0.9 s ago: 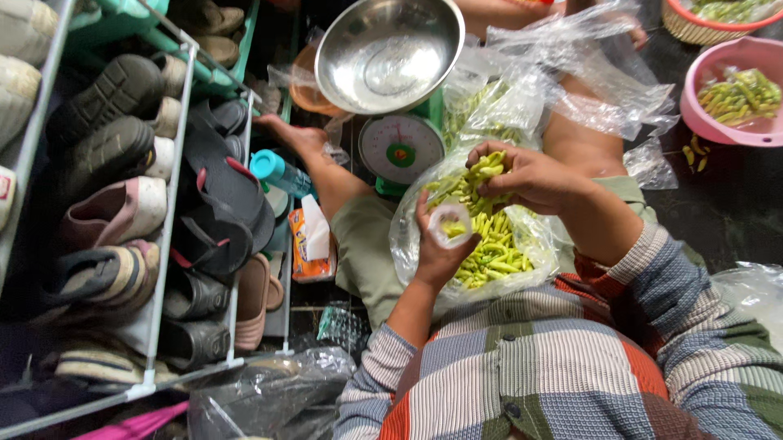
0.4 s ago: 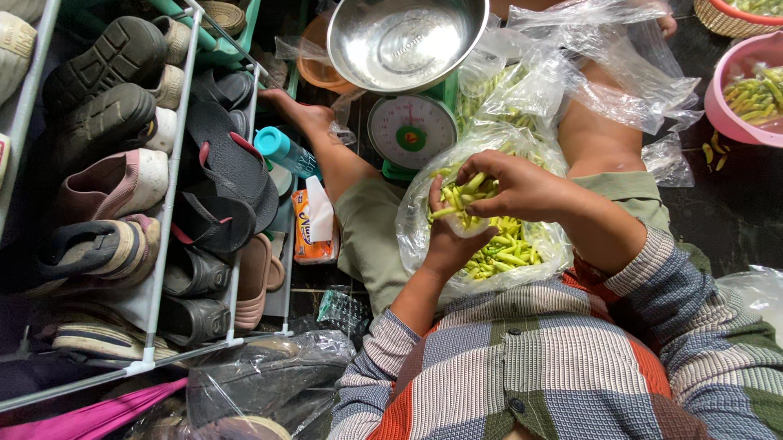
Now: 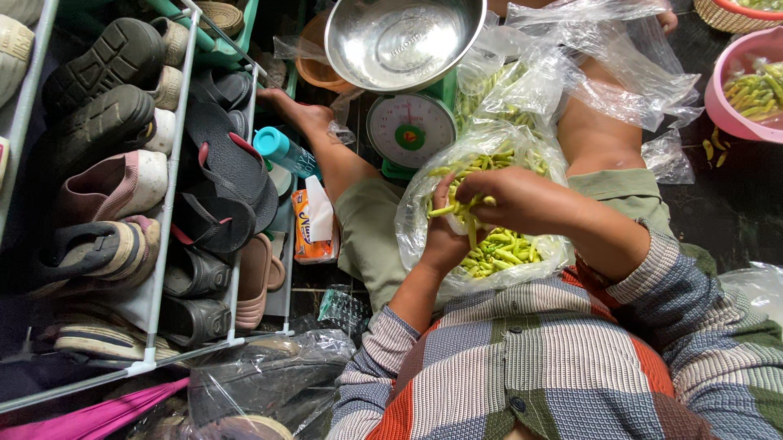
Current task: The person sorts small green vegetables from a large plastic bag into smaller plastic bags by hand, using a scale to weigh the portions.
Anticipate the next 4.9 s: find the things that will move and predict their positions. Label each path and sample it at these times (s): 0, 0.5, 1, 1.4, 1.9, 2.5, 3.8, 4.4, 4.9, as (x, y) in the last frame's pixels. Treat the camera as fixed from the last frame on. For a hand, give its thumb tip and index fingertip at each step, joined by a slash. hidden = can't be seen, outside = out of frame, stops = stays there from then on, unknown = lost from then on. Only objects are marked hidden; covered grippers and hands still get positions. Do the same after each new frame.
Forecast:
small clear plastic bag: (462, 221) (460, 212) (458, 210) (454, 213) (466, 221) (475, 217) (462, 221) (486, 204) (467, 129)
left hand: (487, 230)/(446, 175) (483, 226)/(426, 176) (479, 224)/(422, 175) (477, 221)/(417, 171) (481, 235)/(436, 179) (497, 236)/(482, 199) (477, 240)/(406, 178) (472, 239)/(442, 184) (471, 238)/(456, 214)
right hand: (475, 211)/(461, 203) (478, 189)/(472, 183) (484, 176)/(481, 167) (491, 269)/(483, 238) (495, 261)/(484, 251) (483, 205)/(479, 187) (487, 194)/(477, 191) (490, 174)/(486, 167) unknown

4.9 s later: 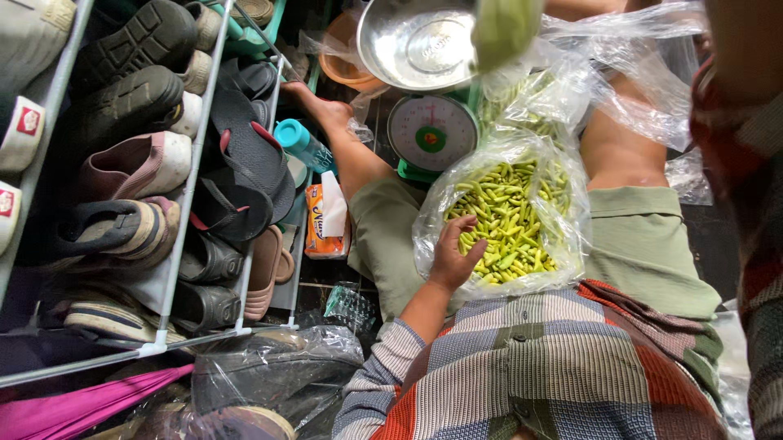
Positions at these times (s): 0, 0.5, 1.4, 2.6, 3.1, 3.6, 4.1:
small clear plastic bag: (490, 132) (476, 44) stops
left hand: (487, 242)/(473, 217) (485, 241)/(475, 221) (487, 237)/(481, 222) (490, 232)/(487, 221) (489, 238)/(484, 229) (490, 239)/(488, 230) (492, 244)/(490, 235)

